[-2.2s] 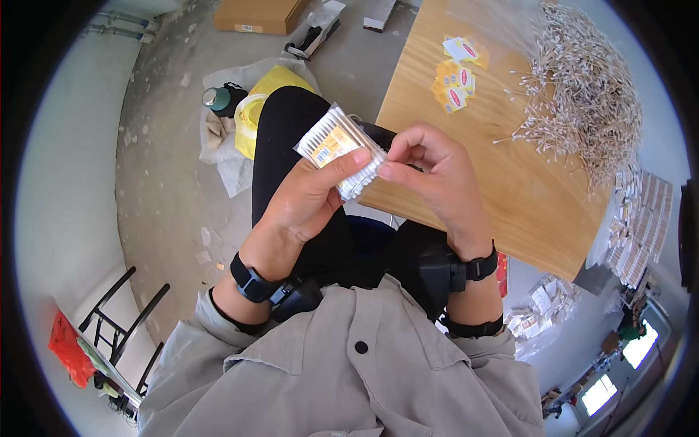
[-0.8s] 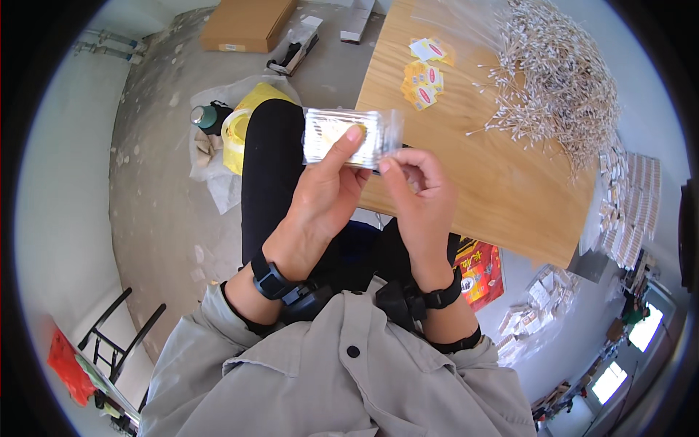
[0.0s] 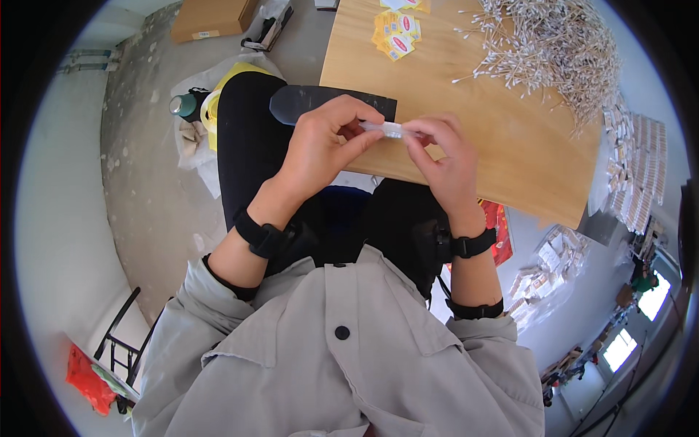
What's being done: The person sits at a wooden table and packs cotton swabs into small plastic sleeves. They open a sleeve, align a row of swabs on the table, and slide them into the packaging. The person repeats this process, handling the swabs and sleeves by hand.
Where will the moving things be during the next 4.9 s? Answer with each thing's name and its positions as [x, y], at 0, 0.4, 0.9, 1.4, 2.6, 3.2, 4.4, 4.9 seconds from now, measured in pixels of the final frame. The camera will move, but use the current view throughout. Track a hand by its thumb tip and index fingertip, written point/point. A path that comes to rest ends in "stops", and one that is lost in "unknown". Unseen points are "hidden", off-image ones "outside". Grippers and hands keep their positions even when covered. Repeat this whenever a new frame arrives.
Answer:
filled pack of cotton swabs: [390, 130] [390, 134] [390, 136] [381, 141] [377, 127] [380, 126] [389, 133] [384, 129]
right hand: [407, 136]/[409, 124] [409, 138]/[411, 130] [399, 139]/[402, 135] [392, 137]/[387, 137] [404, 110]/[380, 119] [410, 112]/[385, 119] [426, 126]/[420, 114] [391, 137]/[395, 126]

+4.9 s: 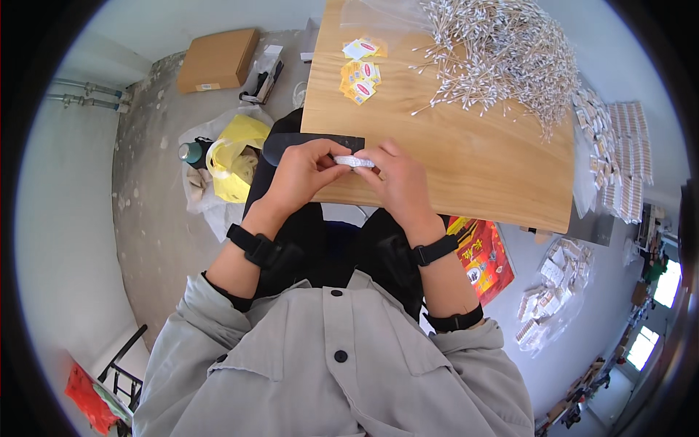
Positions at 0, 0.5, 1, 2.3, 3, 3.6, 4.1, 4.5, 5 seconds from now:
filled pack of cotton swabs: [354, 162] [348, 164] [351, 160] [367, 185] [373, 179] [359, 198] [356, 186] [594, 140] hidden
left hand: [345, 169]/[345, 153] [343, 170]/[346, 156] [337, 168]/[340, 153] [378, 192]/[365, 173] [371, 193]/[353, 168] [372, 204]/[365, 184] [356, 184]/[344, 147] [338, 166]/[333, 145] [307, 146]/[306, 139]
right hand: [360, 168]/[362, 158] [356, 168]/[361, 155] [348, 166]/[354, 158] [374, 185]/[349, 161] [387, 177]/[371, 158] [371, 194]/[362, 177] [370, 188]/[364, 176] [581, 194]/[578, 192] [454, 134]/[451, 129]

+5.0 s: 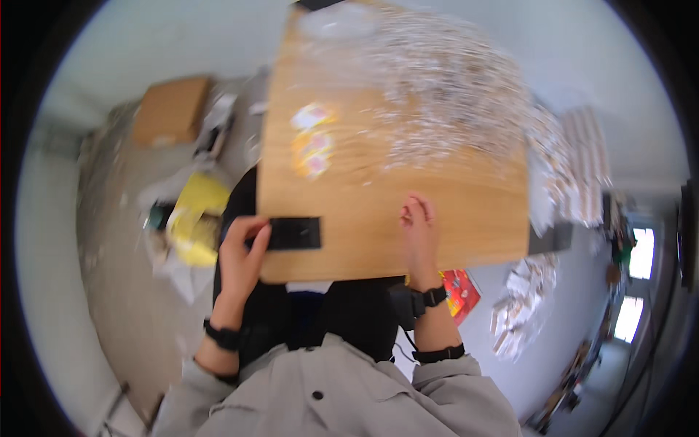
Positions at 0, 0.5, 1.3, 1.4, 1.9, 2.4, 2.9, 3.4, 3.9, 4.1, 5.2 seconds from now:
clear plastic sleeve: hidden hidden [279, 214] [285, 225] [290, 262] [297, 256] [298, 277] [295, 291] [267, 271] [212, 254] [250, 235]
left hand: [265, 230]/[263, 222] [257, 228]/[258, 221] [286, 225]/[289, 212] [284, 233]/[287, 222] [265, 245]/[256, 240] [305, 265]/[302, 265] [297, 274]/[288, 272] [299, 303]/[300, 253] [272, 287]/[263, 246] [224, 268]/[211, 232] [267, 258]/[272, 218]
right hand: [407, 199]/[405, 192] [330, 130]/[345, 108] [300, 240]/[298, 231] [296, 255]/[298, 244] [320, 257]/[322, 255] [308, 269]/[318, 269] [305, 265]/[309, 258] [299, 275]/[296, 275] [291, 265]/[288, 264] [316, 246]/[313, 245] [345, 225]/[345, 213]

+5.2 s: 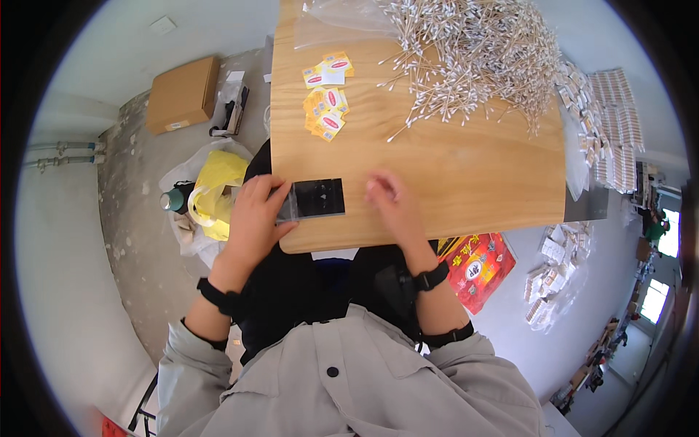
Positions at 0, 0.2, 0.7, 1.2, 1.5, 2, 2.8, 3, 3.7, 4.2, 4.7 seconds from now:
row of cotton swabs: hidden hidden [390, 154] [357, 180] [377, 168] [389, 177] [382, 175] [387, 176] [387, 163] [381, 160] [377, 160]
left hand: [288, 226]/[290, 183] [305, 235]/[298, 194] [403, 202]/[387, 148] [376, 231]/[365, 170] [399, 224]/[391, 165] [402, 226]/[396, 172] [400, 218]/[391, 170] [402, 217]/[392, 169] [408, 200]/[388, 144] [402, 198]/[386, 129] [400, 190]/[381, 127]
right hand: [369, 185]/[369, 173] [408, 136]/[412, 118] [403, 155]/[401, 143] [409, 146]/[409, 140] [402, 160]/[406, 152] [417, 134]/[427, 131] [390, 147]/[389, 132] [409, 144]/[407, 124] [437, 131]/[438, 120] [412, 148]/[411, 141] [399, 141]/[398, 135]

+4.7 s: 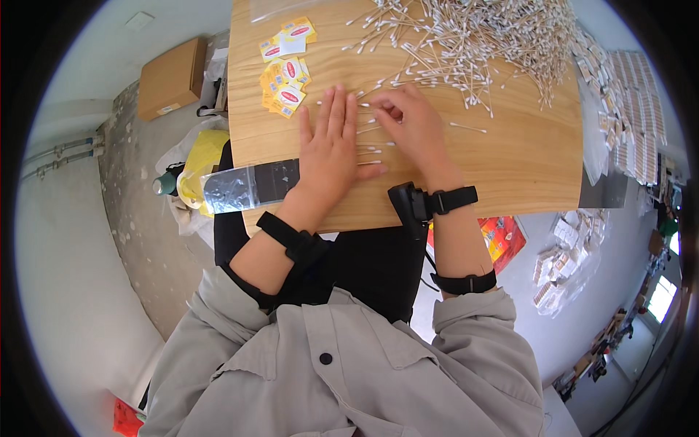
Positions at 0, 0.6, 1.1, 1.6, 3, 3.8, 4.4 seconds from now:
row of cotton swabs: [352, 133] [360, 137] [354, 141] [365, 138] [351, 159] [352, 155] [352, 152]
left hand: [382, 166]/[353, 96] [383, 159]/[350, 94] [365, 177]/[329, 114] [377, 177]/[362, 107] [374, 198]/[352, 138] unknown
right hand: [377, 110]/[375, 103] [380, 120]/[381, 113] [380, 99]/[378, 92] [413, 100]/[406, 89] [386, 131]/[389, 125] [398, 106]/[399, 94] [390, 116]/[386, 111]

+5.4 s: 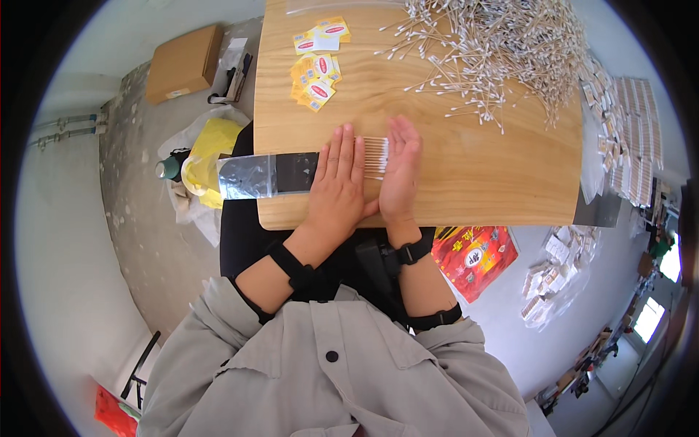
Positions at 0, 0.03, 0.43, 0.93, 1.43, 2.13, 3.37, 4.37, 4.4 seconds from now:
row of cotton swabs: [358, 157] [357, 158] [329, 167] [332, 165] [311, 171] stops
left hand: [378, 200]/[356, 137] [377, 200]/[354, 138] [358, 208]/[323, 146] [361, 207]/[326, 146] [339, 207]/[307, 151] [345, 213]/[311, 153] [343, 209]/[311, 151] stops
right hand: [417, 141]/[401, 118] [416, 143]/[399, 120] [370, 150]/[381, 127] [365, 158]/[379, 131] [342, 149]/[348, 128] [331, 137]/[332, 111] [332, 131]/[334, 110] [343, 146]/[351, 121] [345, 144]/[353, 117]

